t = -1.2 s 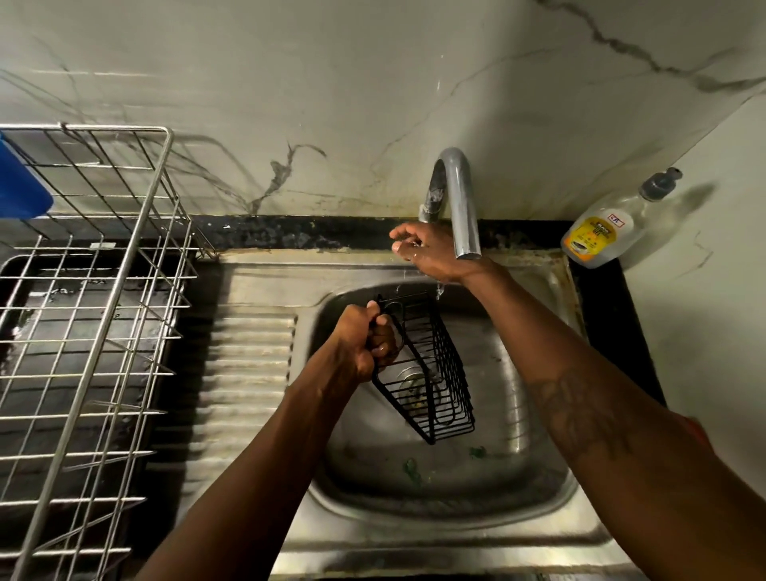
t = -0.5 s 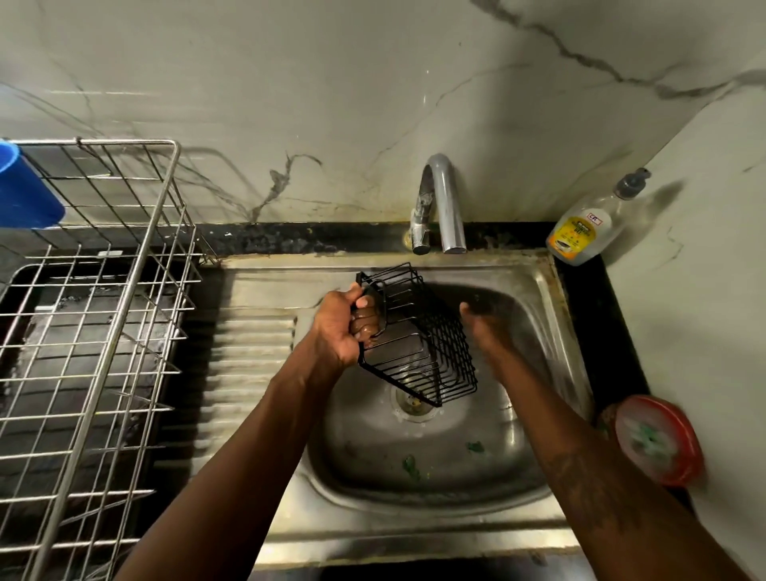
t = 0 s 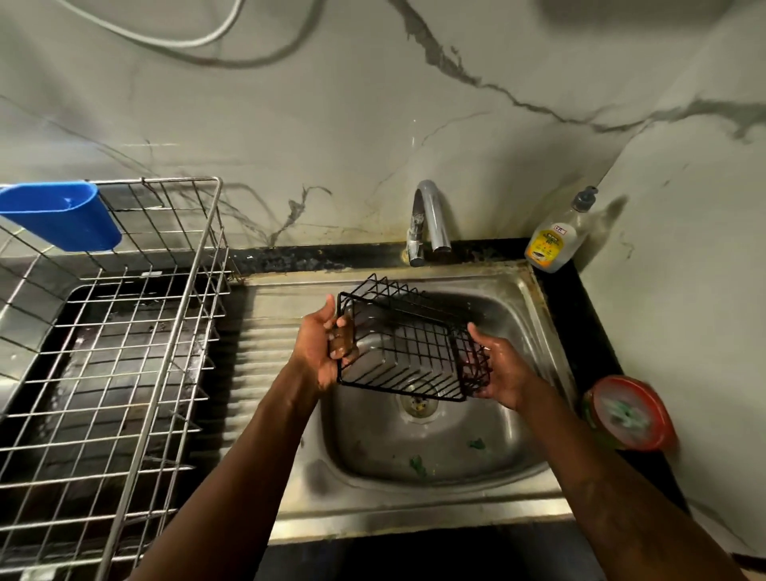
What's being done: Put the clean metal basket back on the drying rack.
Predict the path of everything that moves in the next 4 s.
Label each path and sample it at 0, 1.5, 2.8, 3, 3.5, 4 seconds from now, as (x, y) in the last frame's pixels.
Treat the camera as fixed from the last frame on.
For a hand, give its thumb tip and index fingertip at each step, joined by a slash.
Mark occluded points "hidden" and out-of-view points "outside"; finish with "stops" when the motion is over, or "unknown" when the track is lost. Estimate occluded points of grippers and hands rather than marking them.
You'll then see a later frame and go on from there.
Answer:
black wire basket: (407, 343) (424, 385) (416, 381) (412, 369) (368, 354) (286, 308)
left hand: (333, 298)/(341, 326) (373, 335)/(363, 367) (364, 326)/(362, 351) (351, 323)/(346, 357) (291, 337)/(271, 360) (171, 343)/(185, 369)
right hand: (464, 329)/(453, 353) (468, 333)/(479, 358) (479, 333)/(482, 361) (474, 321)/(477, 352) (423, 273)/(425, 298) (315, 176)/(333, 220)

